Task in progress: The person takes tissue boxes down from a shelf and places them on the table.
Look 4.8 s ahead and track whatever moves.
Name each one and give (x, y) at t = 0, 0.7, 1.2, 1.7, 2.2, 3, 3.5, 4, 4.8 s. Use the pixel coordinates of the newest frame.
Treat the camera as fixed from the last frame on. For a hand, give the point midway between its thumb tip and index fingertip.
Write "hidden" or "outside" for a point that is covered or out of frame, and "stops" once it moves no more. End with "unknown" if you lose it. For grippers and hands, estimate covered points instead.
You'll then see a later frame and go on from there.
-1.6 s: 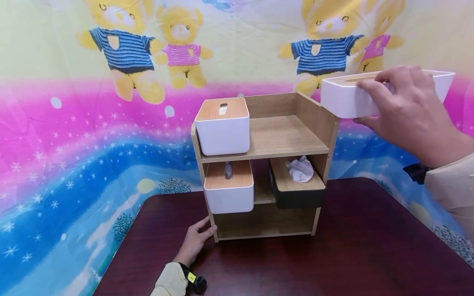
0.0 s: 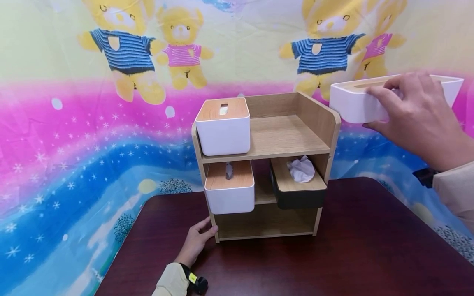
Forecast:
shallow white tissue box with wooden lid: (395, 99) (392, 106) (390, 112) (389, 121) (389, 128) (388, 139) (385, 147) (383, 155) (380, 164)
right hand: (376, 108) (375, 118) (374, 125) (372, 134) (372, 143) (371, 155) (369, 162) (369, 170) (361, 174)

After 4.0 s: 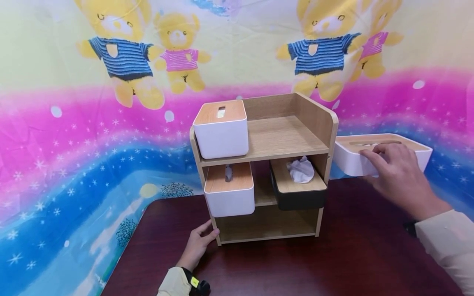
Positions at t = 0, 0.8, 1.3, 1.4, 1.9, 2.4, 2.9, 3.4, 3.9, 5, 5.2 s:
shallow white tissue box with wooden lid: (381, 154) (378, 162) (376, 167) (376, 169) (373, 174) (372, 178) (370, 181) (369, 183) (368, 186) (366, 195) (365, 196)
right hand: (368, 168) (360, 173) (362, 178) (361, 180) (359, 187) (357, 191) (356, 194) (356, 197) (355, 199) (353, 206) (353, 208)

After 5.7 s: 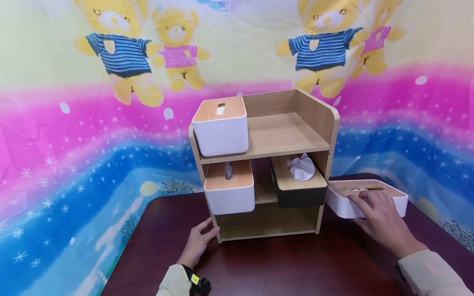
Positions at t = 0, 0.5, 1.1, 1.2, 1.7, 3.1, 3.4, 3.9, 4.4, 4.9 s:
shallow white tissue box with wooden lid: (367, 198) (366, 201) (364, 203) (364, 204) (363, 204) (361, 206) (360, 207) stops
right hand: (354, 210) (355, 212) (353, 214) (353, 214) (352, 215) (349, 215) (348, 215) (345, 216) stops

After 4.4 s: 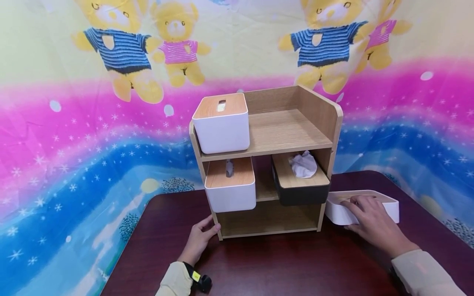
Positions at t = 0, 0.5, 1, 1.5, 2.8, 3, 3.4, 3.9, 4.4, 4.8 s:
right hand: (346, 215) (347, 217) (343, 221) (348, 223) (346, 225) (347, 226) (346, 228) (342, 229) (342, 227) (346, 222)

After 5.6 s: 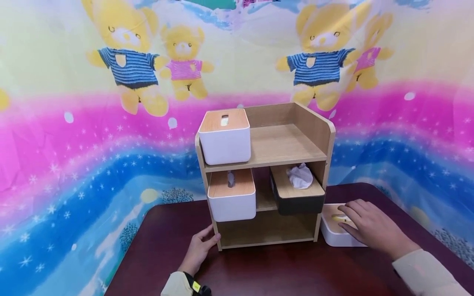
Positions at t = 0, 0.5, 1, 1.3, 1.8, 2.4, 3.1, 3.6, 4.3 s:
right hand: (342, 218) (344, 207) (340, 200) (336, 195) (332, 187) (328, 181) (320, 175) (315, 171) (303, 164)

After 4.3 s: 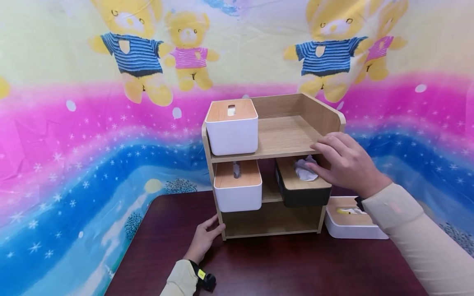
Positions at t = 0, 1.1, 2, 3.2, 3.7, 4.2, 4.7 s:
right hand: (313, 157) (295, 151) (282, 144) (266, 138) (262, 134) (257, 135) (255, 137)

